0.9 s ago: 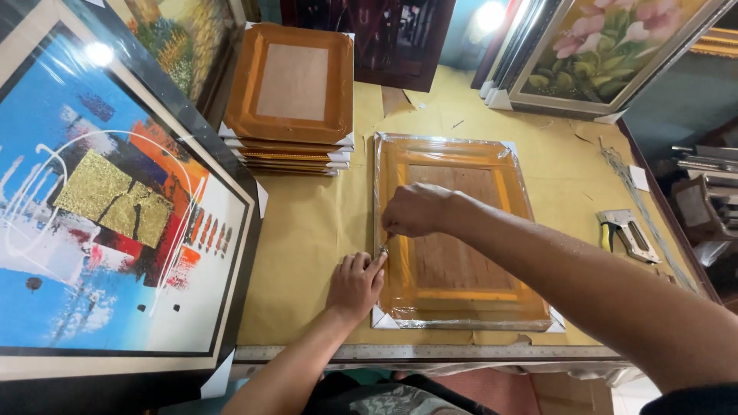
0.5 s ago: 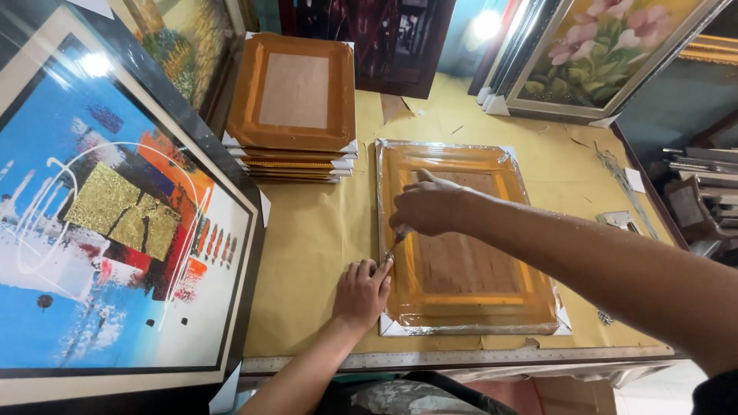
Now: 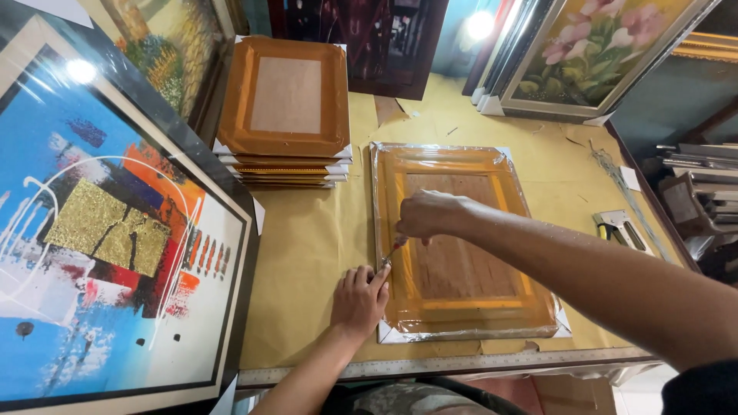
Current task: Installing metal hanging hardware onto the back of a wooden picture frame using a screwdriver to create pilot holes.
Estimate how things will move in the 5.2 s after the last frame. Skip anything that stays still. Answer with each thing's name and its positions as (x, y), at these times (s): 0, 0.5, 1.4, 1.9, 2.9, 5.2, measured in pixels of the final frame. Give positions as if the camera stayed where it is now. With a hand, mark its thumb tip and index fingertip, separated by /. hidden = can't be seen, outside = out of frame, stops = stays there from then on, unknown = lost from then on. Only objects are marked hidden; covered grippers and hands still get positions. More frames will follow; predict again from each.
left hand: (385, 286)/(388, 270) (385, 285)/(388, 269) (384, 285)/(388, 269) (384, 284)/(388, 269) (384, 286)/(388, 271) (525, 413)/(525, 412)
right hand: (399, 231)/(410, 240) (391, 237)/(398, 242) (402, 236)/(395, 229) (394, 239)/(383, 218) (397, 231)/(404, 234) (403, 237)/(404, 239)

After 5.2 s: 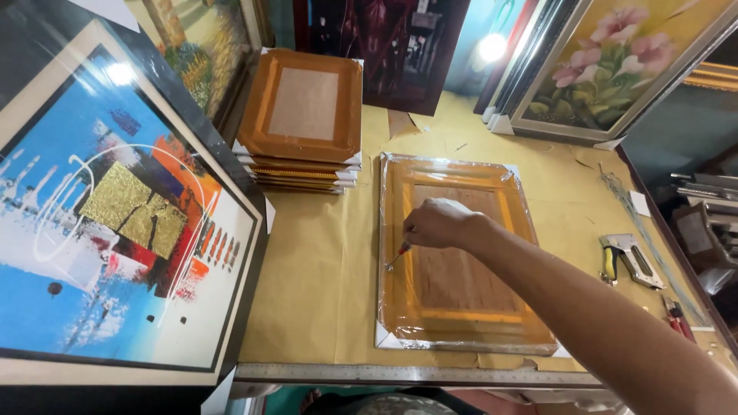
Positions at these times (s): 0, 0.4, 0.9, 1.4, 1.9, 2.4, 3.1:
left hand: outside (418, 277)/(413, 279) unknown
right hand: (406, 239)/(406, 242) (413, 238)/(415, 241) (419, 245)/(421, 247) (420, 242)/(397, 256) (398, 247)/(405, 253) (386, 235)/(396, 243) (430, 246)/(425, 239)

